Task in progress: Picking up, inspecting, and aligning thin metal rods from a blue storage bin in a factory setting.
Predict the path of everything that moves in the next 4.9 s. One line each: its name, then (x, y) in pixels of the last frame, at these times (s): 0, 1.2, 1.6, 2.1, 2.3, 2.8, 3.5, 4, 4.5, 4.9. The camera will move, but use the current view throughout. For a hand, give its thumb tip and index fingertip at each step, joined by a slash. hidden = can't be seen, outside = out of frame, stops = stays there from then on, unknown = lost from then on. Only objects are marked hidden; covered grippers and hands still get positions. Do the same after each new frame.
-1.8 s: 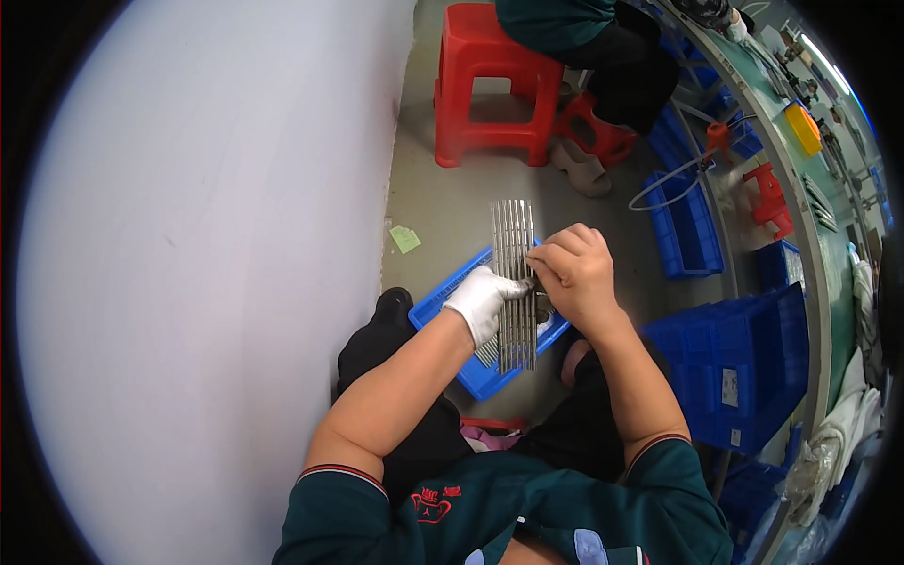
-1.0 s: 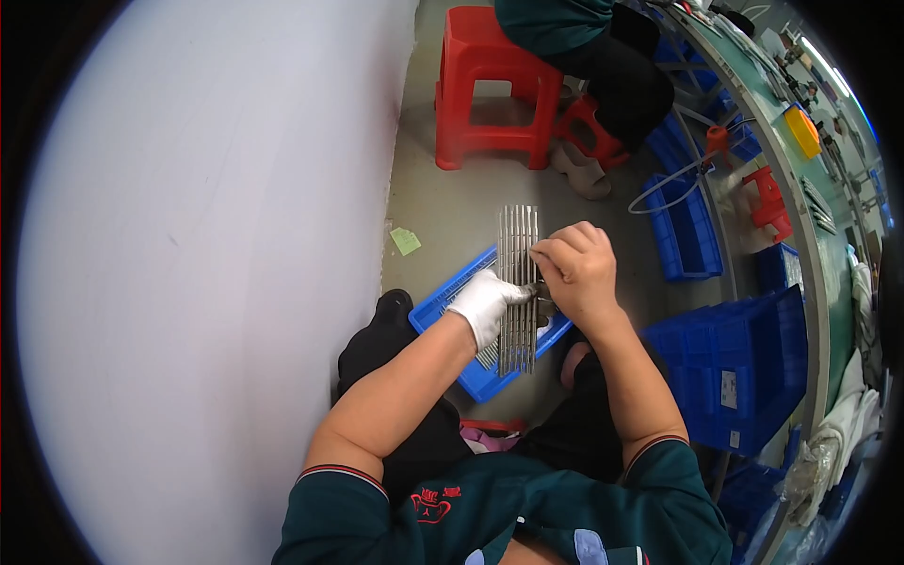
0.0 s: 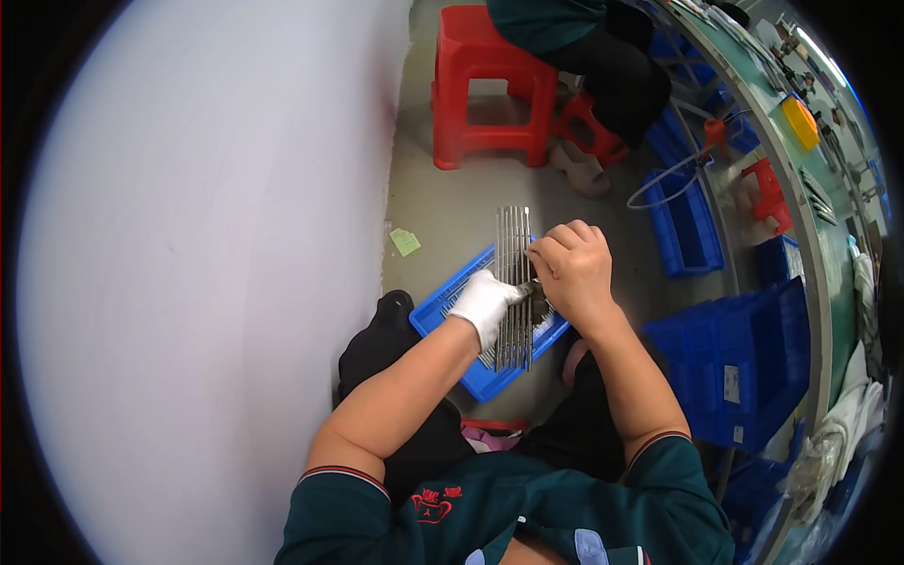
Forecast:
bundle of thin metal rods: (514, 288) (508, 283) (493, 271) stops
left hand: (528, 286)/(535, 276) (519, 274)/(529, 261) (488, 238)/(505, 241) (489, 243)/(502, 241) (494, 247)/(505, 244) (492, 244)/(505, 242) (493, 241)/(510, 239) (495, 241)/(510, 239) (490, 237)/(512, 238) (487, 238)/(509, 236)
right hand: (540, 253)/(542, 251) (543, 252)/(547, 249) (525, 260)/(531, 258) (523, 260)/(526, 257) (516, 267)/(518, 264) (522, 262)/(524, 256) (516, 262)/(520, 259) stops

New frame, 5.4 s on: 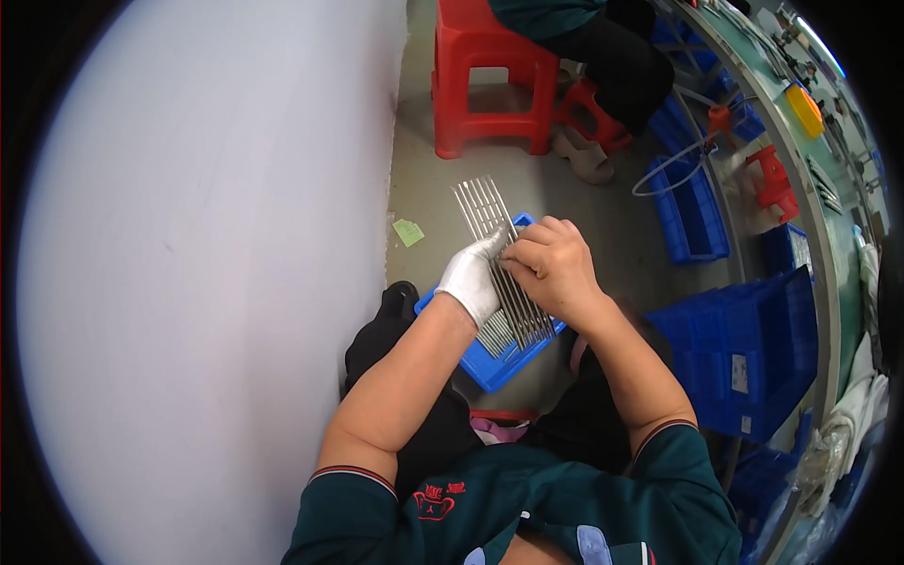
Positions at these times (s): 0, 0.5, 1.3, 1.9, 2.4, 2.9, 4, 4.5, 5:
bundle of thin metal rods: (504, 261) (502, 259) (500, 259) (498, 259) (483, 248) stops
left hand: (494, 226)/(515, 225) (494, 222)/(516, 224) (490, 224)/(513, 221) (490, 219)/(512, 221) (482, 220)/(490, 213) stops
right hand: (513, 262)/(513, 257) (514, 259)/(517, 253) (509, 262)/(511, 258) (504, 259)/(506, 254) (532, 255)/(536, 251) (528, 262)/(529, 258) (521, 261)/(520, 257) stops

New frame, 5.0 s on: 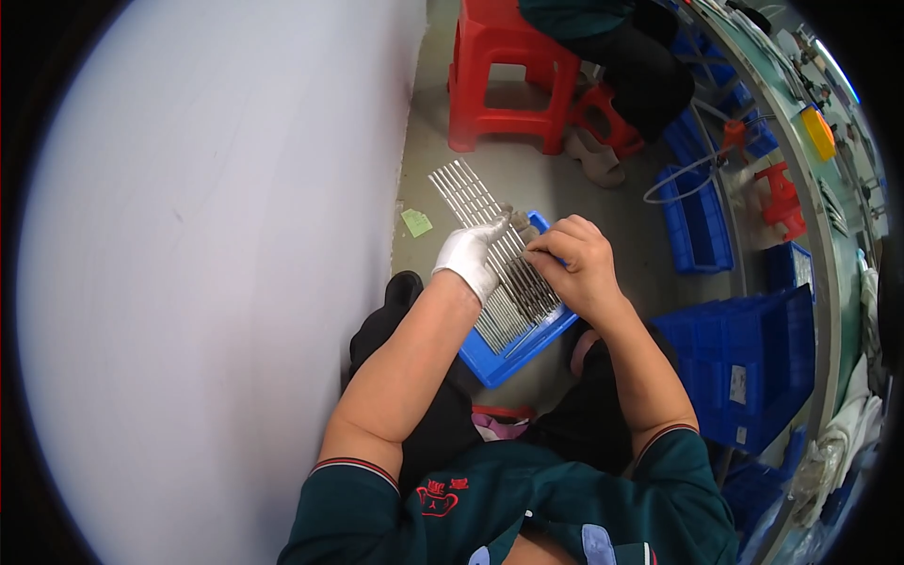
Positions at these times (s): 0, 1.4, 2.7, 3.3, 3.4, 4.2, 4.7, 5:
right hand: (536, 254)/(539, 251) (529, 260)/(531, 257) (521, 264)/(528, 258) (520, 266)/(526, 260) (521, 266)/(526, 261) stops

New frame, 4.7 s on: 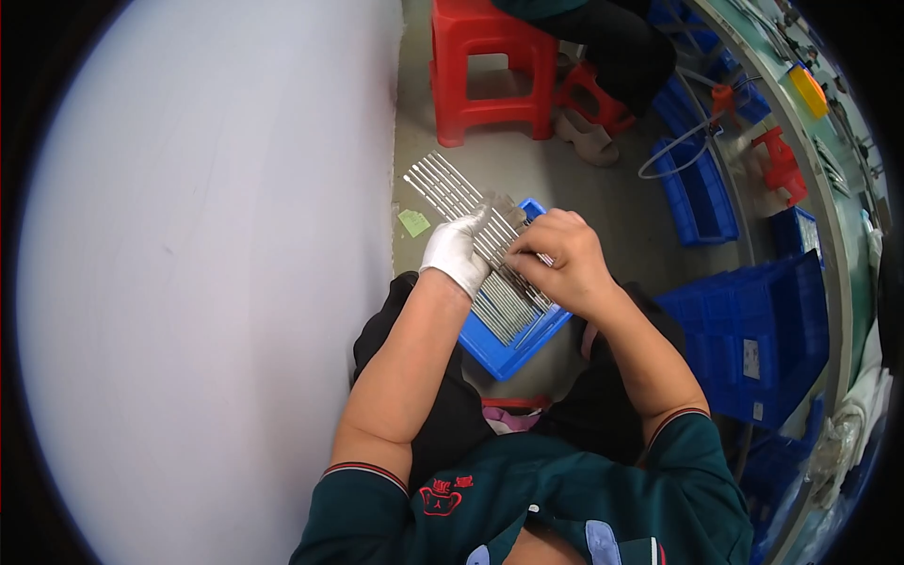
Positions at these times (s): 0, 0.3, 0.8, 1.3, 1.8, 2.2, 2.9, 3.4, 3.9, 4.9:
right hand: (517, 260)/(521, 253) (519, 256)/(522, 250) (517, 264)/(519, 256) (518, 263)/(519, 257) (525, 251)/(527, 243) (525, 255)/(527, 248) (529, 249)/(531, 243) (535, 242)/(537, 237) (528, 254)/(526, 246) (531, 250)/(531, 243)

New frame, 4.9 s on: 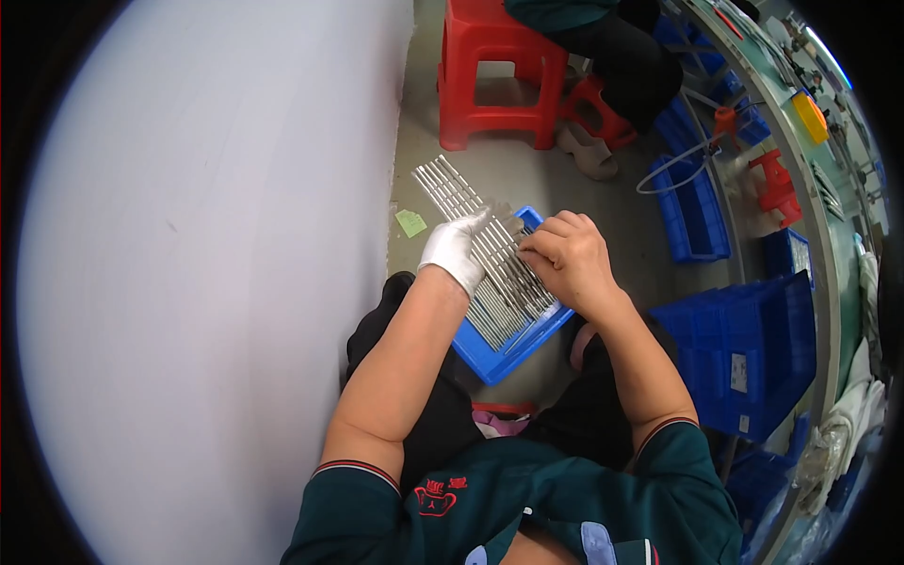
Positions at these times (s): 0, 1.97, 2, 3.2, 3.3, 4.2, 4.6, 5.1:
right hand: (531, 255)/(532, 248) (527, 262)/(529, 255) (527, 261)/(529, 255) (525, 265)/(528, 257) (526, 260)/(529, 253) (515, 267)/(520, 261) (520, 266)/(521, 260) (515, 272)/(518, 264)

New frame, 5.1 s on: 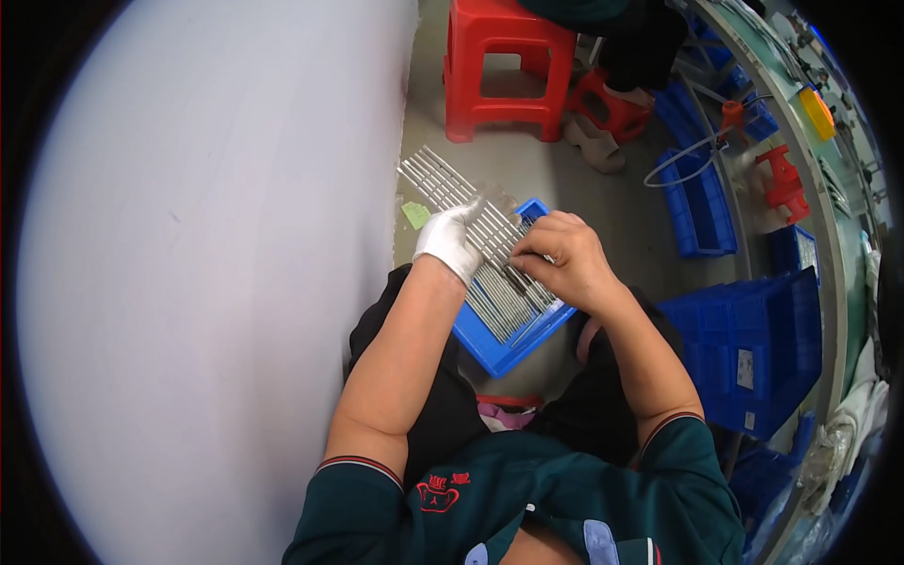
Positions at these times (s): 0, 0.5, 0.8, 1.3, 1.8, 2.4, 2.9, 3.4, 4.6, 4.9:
bundle of thin metal rods: (479, 227) (479, 223) (477, 226) (481, 229) (490, 231) (508, 199) (842, 203) (830, 197) (831, 190) (856, 240)
left hand: (476, 194)/(479, 187) (475, 194)/(478, 186) (472, 191)/(477, 185) (472, 193)/(481, 186) (476, 197)/(484, 191) (545, 184)/(529, 191) (832, 233)/(826, 201) (837, 231)/(828, 194) (845, 209)/(835, 164) (832, 183)/(826, 136)
right hand: (521, 261)/(525, 253) (527, 253)/(530, 245) (518, 257)/(522, 248) (521, 263)/(522, 255) (544, 232)/(542, 228) (600, 275)/(598, 267) (602, 270)/(603, 264) (621, 273)/(620, 262) (618, 273)/(619, 266) (638, 289)/(641, 284)

